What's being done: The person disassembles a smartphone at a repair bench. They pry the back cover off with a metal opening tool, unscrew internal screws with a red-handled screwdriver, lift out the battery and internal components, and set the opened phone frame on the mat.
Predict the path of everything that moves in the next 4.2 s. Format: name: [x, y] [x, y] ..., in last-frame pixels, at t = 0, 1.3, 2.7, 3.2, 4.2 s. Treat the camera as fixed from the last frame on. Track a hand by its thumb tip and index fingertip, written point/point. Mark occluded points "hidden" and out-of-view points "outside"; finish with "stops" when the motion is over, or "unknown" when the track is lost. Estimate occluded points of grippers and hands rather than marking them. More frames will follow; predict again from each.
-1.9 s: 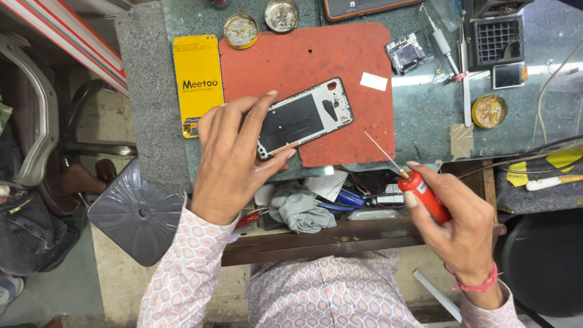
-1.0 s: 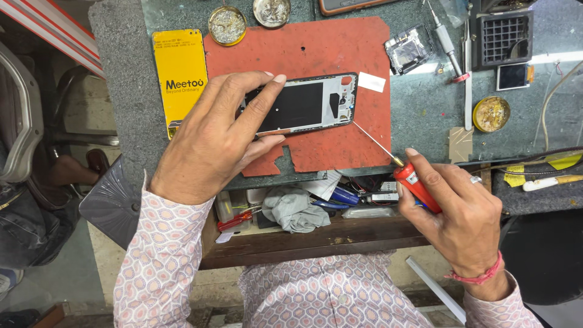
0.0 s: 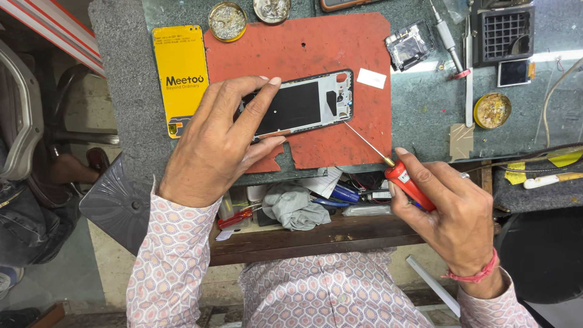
smartphone frame: [293, 105] [284, 132] [276, 138] [275, 149] [272, 162]
red-handled rotary tool: [405, 181] [376, 200] [354, 219] [361, 228] [374, 242]
left hand: [278, 144]/[274, 80] [278, 171]/[254, 119] [274, 178]/[243, 126] [273, 188]/[242, 138] [271, 201]/[234, 151]
right hand: [393, 186]/[401, 148] [365, 204]/[372, 168] [345, 225]/[348, 188] [350, 233]/[357, 196] [362, 242]/[373, 206]

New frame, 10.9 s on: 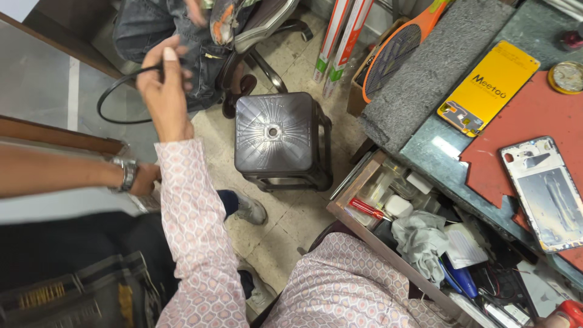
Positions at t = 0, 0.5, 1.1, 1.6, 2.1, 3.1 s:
black neckband earphones: [146, 75] [269, 98] [278, 96] [292, 101] [301, 103] [262, 46]
left hand: [167, 39]/[175, 28] [265, 90]/[292, 76] [284, 83]/[312, 85] [282, 86]/[316, 87] [287, 90]/[318, 89] [251, 19]/[275, 12]

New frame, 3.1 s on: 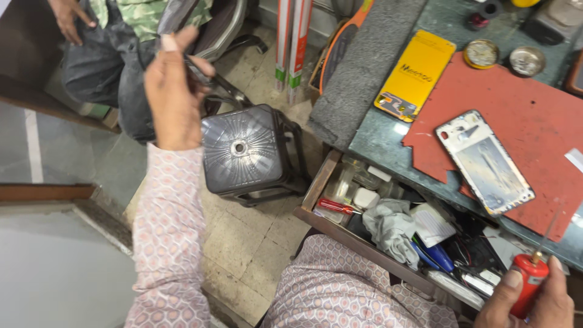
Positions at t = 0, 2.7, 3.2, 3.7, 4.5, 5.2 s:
smartphone frame: [484, 162] [484, 162] [484, 162] [484, 162] [490, 127] [487, 132]
red-handled rotary tool: [527, 279] hidden [522, 259] [564, 244] outside outside
black neckband earphones: [187, 66] [176, 53] hidden hidden hidden hidden
left hand: [167, 41]/[193, 32] [201, 70]/[144, 33] [253, 90]/[223, 52] [520, 171]/[547, 129] [557, 160]/outside [550, 177]/outside

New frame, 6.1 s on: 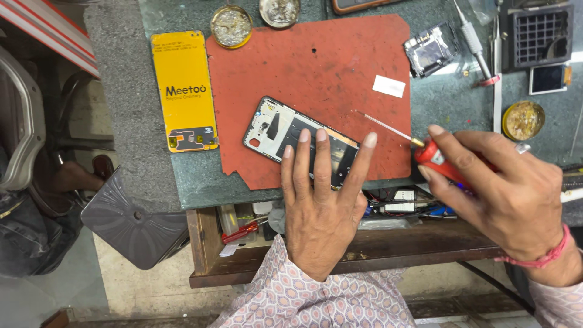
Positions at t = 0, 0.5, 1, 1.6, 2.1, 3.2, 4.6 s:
smartphone frame: [302, 141] [297, 131] [292, 125] [284, 126] [279, 127] [268, 123] [321, 185]
red-handled rotary tool: [437, 159] [413, 153] [377, 131] [355, 132] [347, 140] [319, 135] outside
left hand: [358, 189]/[370, 142] [348, 169]/[359, 119] [337, 160]/[340, 107] [334, 162]/[304, 100] [327, 163]/[298, 103] [319, 160]/[278, 98] [216, 300]/[225, 298]
right hand: [425, 173]/[433, 131] [405, 172]/[402, 122] [371, 150]/[368, 100] [348, 152]/[347, 100] [344, 159]/[339, 106] [310, 152]/[306, 97] outside

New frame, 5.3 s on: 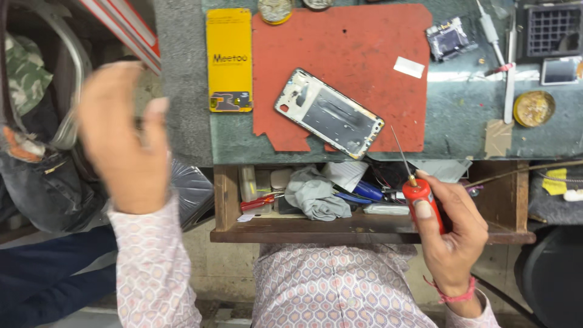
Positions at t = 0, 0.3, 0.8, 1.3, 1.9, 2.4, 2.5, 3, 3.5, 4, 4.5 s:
smartphone frame: [329, 114] [346, 117] [356, 98] [350, 78] [322, 72] [328, 60] [329, 60] [333, 71] [339, 97] [340, 114] [334, 113]
red-handled rotary tool: [421, 200] [425, 205] [443, 196] [431, 166] [420, 135] [437, 132] [438, 136] [429, 155] [424, 178] [422, 195] [423, 188]
left hand: [174, 108]/[152, 87] [344, 151]/[364, 90] [367, 82]/[352, 79] [309, 97]/[300, 82] [358, 125]/[369, 84] [363, 112]/[360, 71] [363, 115]/[359, 68] [344, 130]/[357, 60] [336, 143]/[355, 75] [340, 156]/[354, 91] [336, 155]/[351, 91]
right hand: [421, 200]/[425, 177] [420, 206]/[430, 182] [436, 198]/[450, 170] [417, 168]/[436, 137] [407, 143]/[421, 107] [425, 144]/[435, 104] [426, 148]/[436, 107] [418, 169]/[429, 129] [415, 193]/[423, 150] [412, 210]/[419, 168] [415, 200]/[422, 158]

